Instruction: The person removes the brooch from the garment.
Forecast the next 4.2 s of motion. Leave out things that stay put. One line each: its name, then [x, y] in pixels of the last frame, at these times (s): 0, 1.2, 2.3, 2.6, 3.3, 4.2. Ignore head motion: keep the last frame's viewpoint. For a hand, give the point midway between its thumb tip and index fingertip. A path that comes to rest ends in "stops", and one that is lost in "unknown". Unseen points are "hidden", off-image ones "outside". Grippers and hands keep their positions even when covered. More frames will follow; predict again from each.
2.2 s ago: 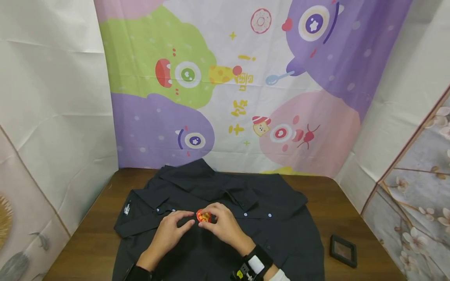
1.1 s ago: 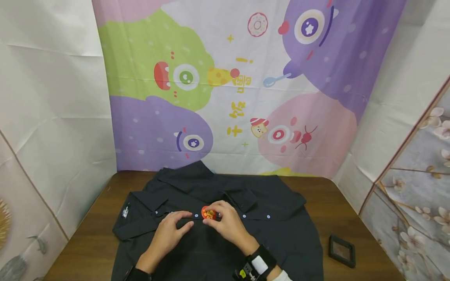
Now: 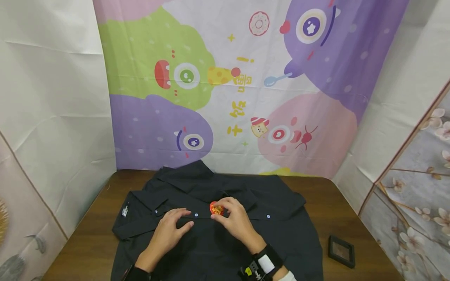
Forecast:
red and yellow brooch: [217, 208] [227, 206] [236, 205] [237, 204] [244, 203] [253, 203]
right hand: [211, 208] [221, 205] [229, 203] [230, 201] [237, 201] [245, 202]

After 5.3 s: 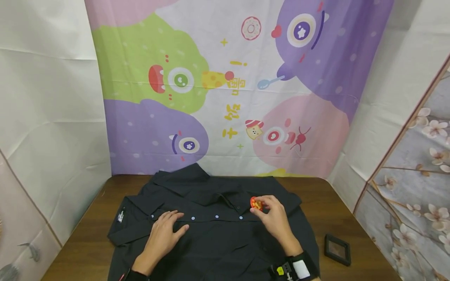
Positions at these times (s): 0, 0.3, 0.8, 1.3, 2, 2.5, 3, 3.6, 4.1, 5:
red and yellow brooch: [257, 204] [259, 204] [265, 204] [271, 206] [284, 211] [287, 212] [298, 215] [308, 219] [313, 222] [324, 227]
right hand: [249, 202] [252, 202] [258, 202] [263, 203] [276, 207] [278, 209] [289, 211] [299, 214] [304, 217] [314, 222]

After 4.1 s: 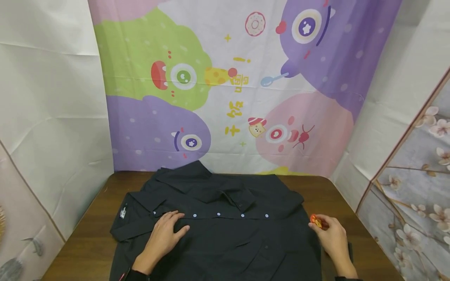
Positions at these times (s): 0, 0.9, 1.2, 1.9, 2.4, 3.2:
red and yellow brooch: [316, 221] [327, 226] [329, 231] [335, 239] [337, 242] [336, 244]
right hand: [306, 216] [317, 221] [319, 225] [324, 233] [327, 236] [328, 238]

